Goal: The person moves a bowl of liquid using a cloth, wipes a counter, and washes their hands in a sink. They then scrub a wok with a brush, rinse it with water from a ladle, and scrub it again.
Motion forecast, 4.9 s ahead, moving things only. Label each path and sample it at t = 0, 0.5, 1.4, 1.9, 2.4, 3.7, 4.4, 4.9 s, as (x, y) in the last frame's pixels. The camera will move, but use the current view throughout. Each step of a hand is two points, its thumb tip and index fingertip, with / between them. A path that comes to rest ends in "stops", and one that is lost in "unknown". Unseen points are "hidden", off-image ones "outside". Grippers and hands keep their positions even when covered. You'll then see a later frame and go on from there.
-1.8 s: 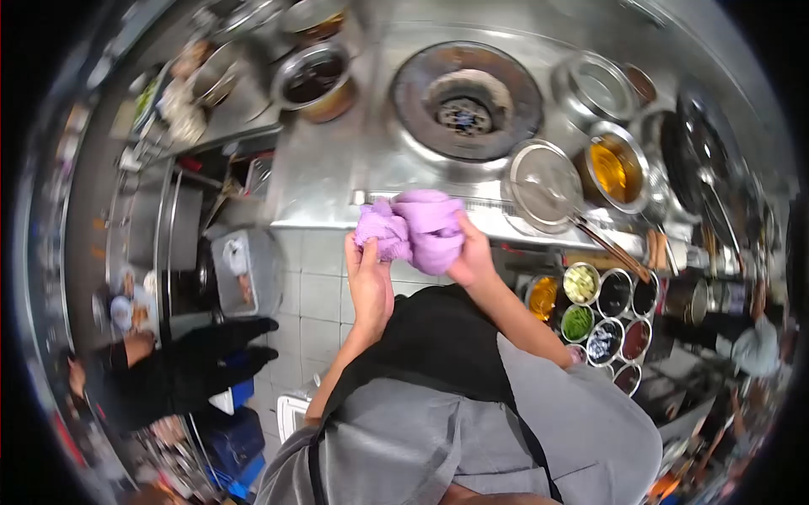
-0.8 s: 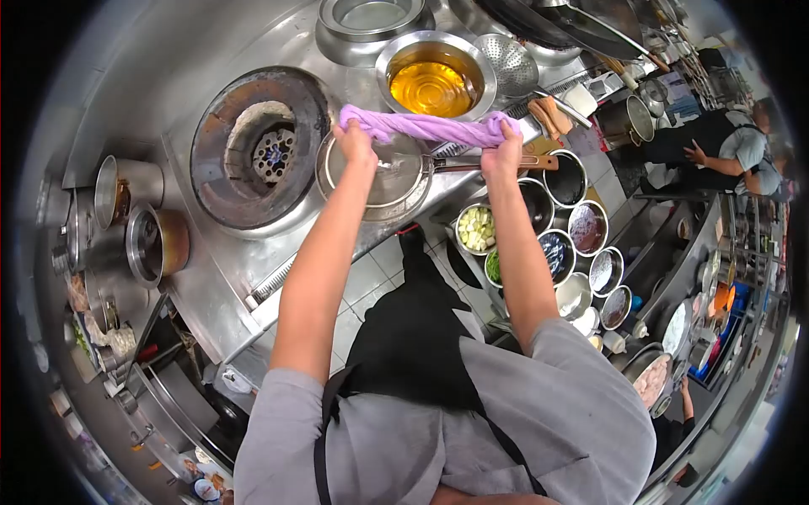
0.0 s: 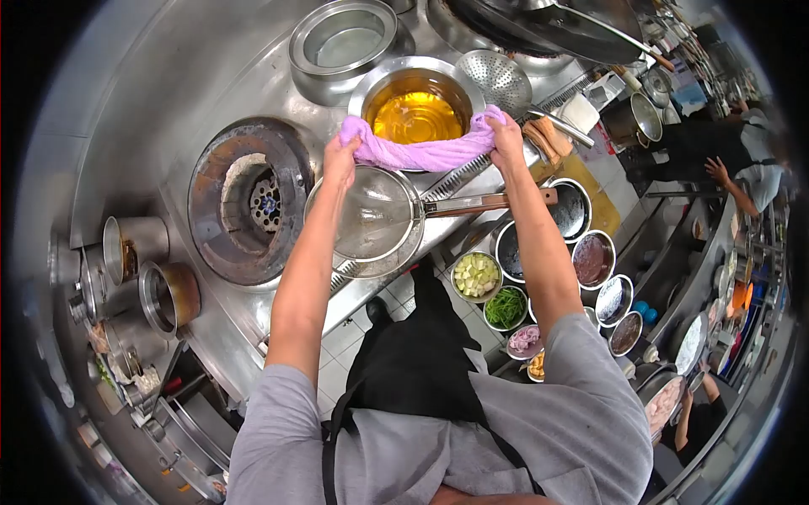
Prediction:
purple cloth: (422, 154) (436, 217) (521, 485) (533, 479) (493, 503) (190, 319) (186, 330) (223, 304)
steel bowl of golden oil: (416, 111) (474, 179) (552, 489) (562, 478) outside hidden hidden hidden
steel bowl of dark oil: (168, 297) (168, 297) (168, 297) (168, 297) (168, 297) (172, 287) (168, 300) (194, 258)
left hand: (360, 135)/(360, 128) (345, 151)/(347, 129) (543, 467)/(550, 463) (558, 463)/(565, 457) (475, 484)/(476, 471) (171, 334)/(171, 330) (157, 345)/(155, 339) (163, 329)/(159, 317)
right hand: (485, 118)/(483, 108) (556, 206)/(563, 193) (537, 504)/(545, 500) (540, 499)/(544, 495) outside (174, 278)/(177, 274) (168, 289)/(167, 284) (201, 234)/(198, 227)

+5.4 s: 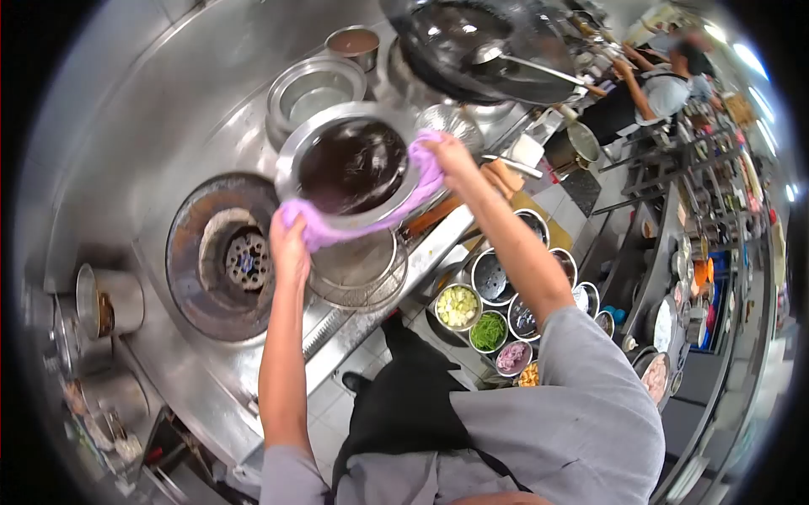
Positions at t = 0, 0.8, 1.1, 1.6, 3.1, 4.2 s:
purple cloth: (373, 226) (391, 201) (375, 235) (269, 386) (263, 457) (430, 498)
steel bowl of dark oil: (353, 165) (378, 153) stops
mesh strainer with wooden handle: (356, 263) (356, 263) (356, 263) (351, 250) (367, 156) (367, 156)
left hand: (302, 214)/(295, 201) (336, 185)/(327, 184) (384, 252)/(363, 227) (274, 413)/(255, 411) (281, 465)/(259, 457) (429, 501)/(433, 485)
right hand: (421, 143)/(416, 137) (445, 156)/(443, 151) (370, 205)/(367, 197) (454, 218)/(429, 200) (312, 401)/(309, 360) outside/(447, 489)

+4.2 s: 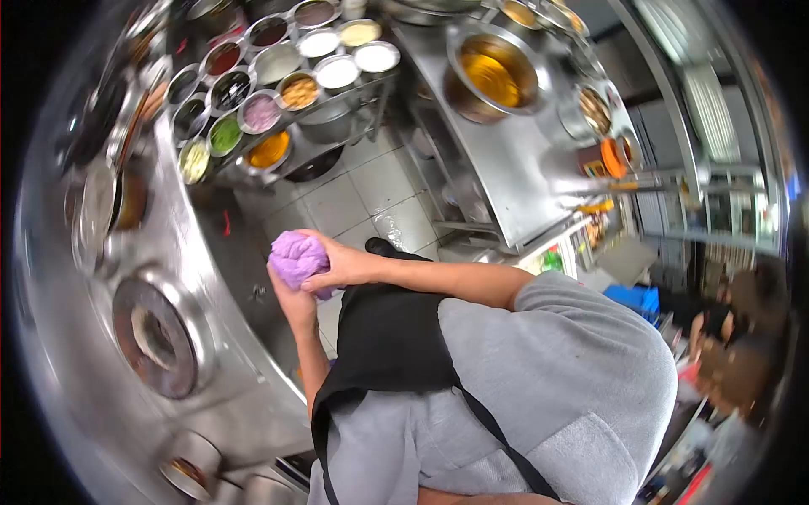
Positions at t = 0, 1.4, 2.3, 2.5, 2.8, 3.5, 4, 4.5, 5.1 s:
purple cloth: (298, 260) (481, 120) (470, 157) (456, 175) (433, 191) (474, 110) (476, 114) (454, 126) (350, 161)
steel bowl of golden oil: (493, 72) (496, 68) (493, 75) (493, 75) (493, 75) (501, 70) (493, 69) (487, 81) (443, 159)
left hand: (312, 264)/(289, 247) (450, 79)/(444, 74) (465, 159)/(457, 142) (447, 180)/(437, 168) (427, 195)/(409, 181) (433, 53)/(426, 48) (464, 57)/(454, 53) (444, 73)/(433, 67) (359, 169)/(354, 154)
right hand: (307, 284)/(296, 233) (556, 138)/(546, 128) (486, 157)/(475, 143) (458, 181)/(455, 162) (442, 193)/(438, 172) (561, 121)/(557, 112) (552, 106)/(548, 104) (545, 115)/(544, 111) (480, 165)/(480, 157)

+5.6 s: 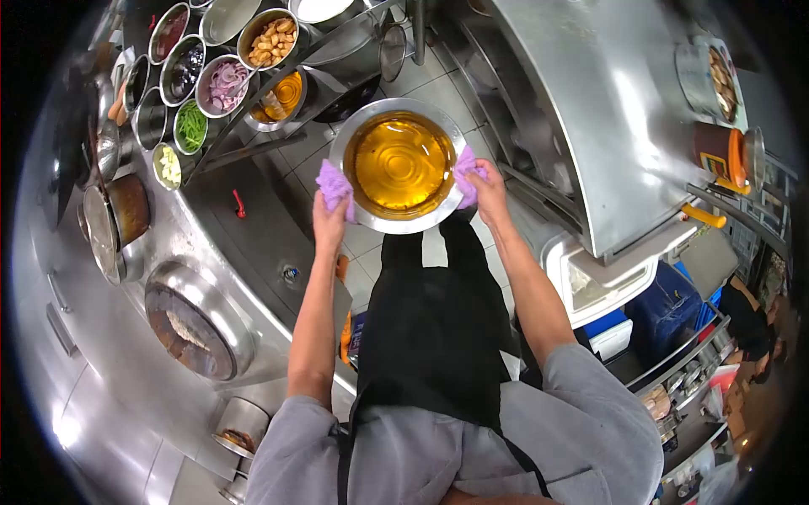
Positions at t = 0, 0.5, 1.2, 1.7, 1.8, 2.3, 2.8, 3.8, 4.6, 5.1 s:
purple cloth: (335, 187) (371, 143) (371, 112) (367, 127) (378, 127) (395, 116) (419, 123) (587, 46) (522, 7) (600, 36)
steel bowl of golden oil: (399, 164) (415, 129) (410, 104) (398, 89) (395, 87) (383, 87) stops
left hand: (347, 197)/(340, 184) (379, 147)/(371, 137) (377, 117)/(373, 112) (364, 121)/(362, 117) (373, 119)/(370, 116) (387, 121)/(386, 118) (413, 125)/(412, 121) (621, 106)/(592, 28) (548, 56)/(564, 34) (669, 167)/(690, 134)
right hand: (466, 174)/(467, 165) (459, 140)/(459, 134) (444, 110)/(444, 105) (426, 97)/(431, 95) (422, 93)/(428, 91) (406, 74)/(413, 69) (437, 91)/(440, 88) (547, 339)/(552, 331) (597, 308)/(595, 302) (561, 408)/(562, 404)

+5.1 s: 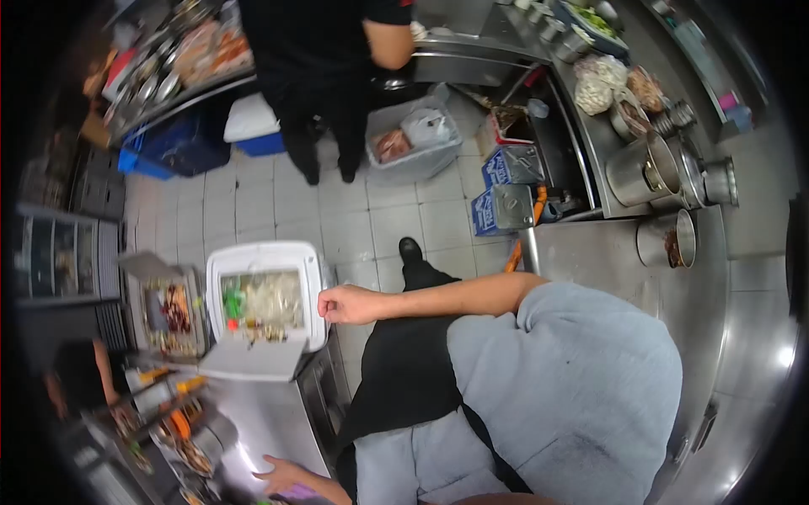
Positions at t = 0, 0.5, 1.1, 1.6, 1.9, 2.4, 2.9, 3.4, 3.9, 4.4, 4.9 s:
left hand: (260, 451)/(251, 468) (405, 131)/(394, 124) (452, 16)/(459, 33) outside outside outside (482, 13)/(467, 15) (435, 79)/(423, 84) (364, 172)/(349, 180) (199, 180)/(194, 190) (115, 190)/(112, 195)
right hand: (329, 318)/(327, 316) (448, 122)/(444, 127) (504, 30)/(502, 32) outside outside outside outside (423, 90)/(419, 94) (332, 206)/(324, 209) (188, 168)/(190, 164) (134, 188)/(133, 188)

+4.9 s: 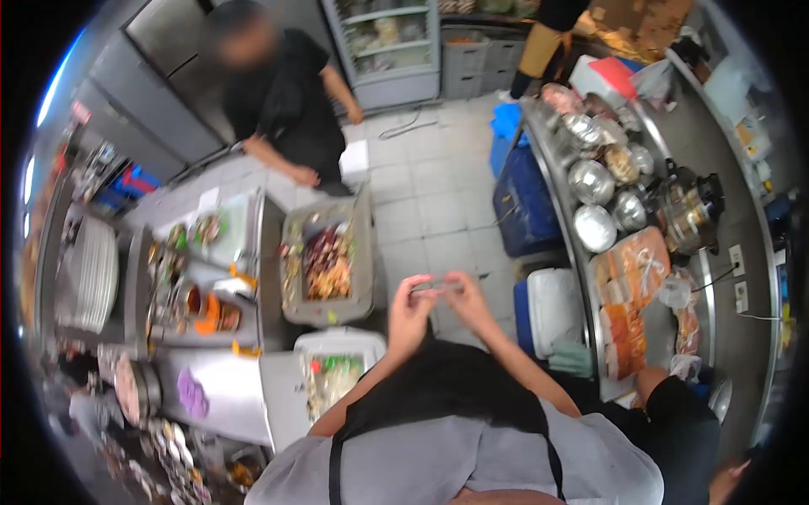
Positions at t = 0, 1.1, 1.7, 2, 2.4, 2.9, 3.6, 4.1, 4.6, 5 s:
left hand: (430, 296)/(426, 280) (438, 46)/(437, 48) (364, 32)/(361, 36) (335, 31)/(332, 35) (266, 71)/(264, 79) (209, 90)/(205, 94) (141, 151)/(138, 156) (109, 183)/(107, 186) (96, 200)/(95, 202) (84, 227)/(85, 230)
right hand: (445, 287)/(448, 276) (423, 34)/(427, 32) (358, 40)/(363, 38) (323, 42)/(330, 40) (270, 82)/(267, 84) (269, 101)/(271, 100) (163, 156)/(167, 156) (167, 163)/(169, 162) (123, 205)/(122, 203) (106, 235)/(108, 235)

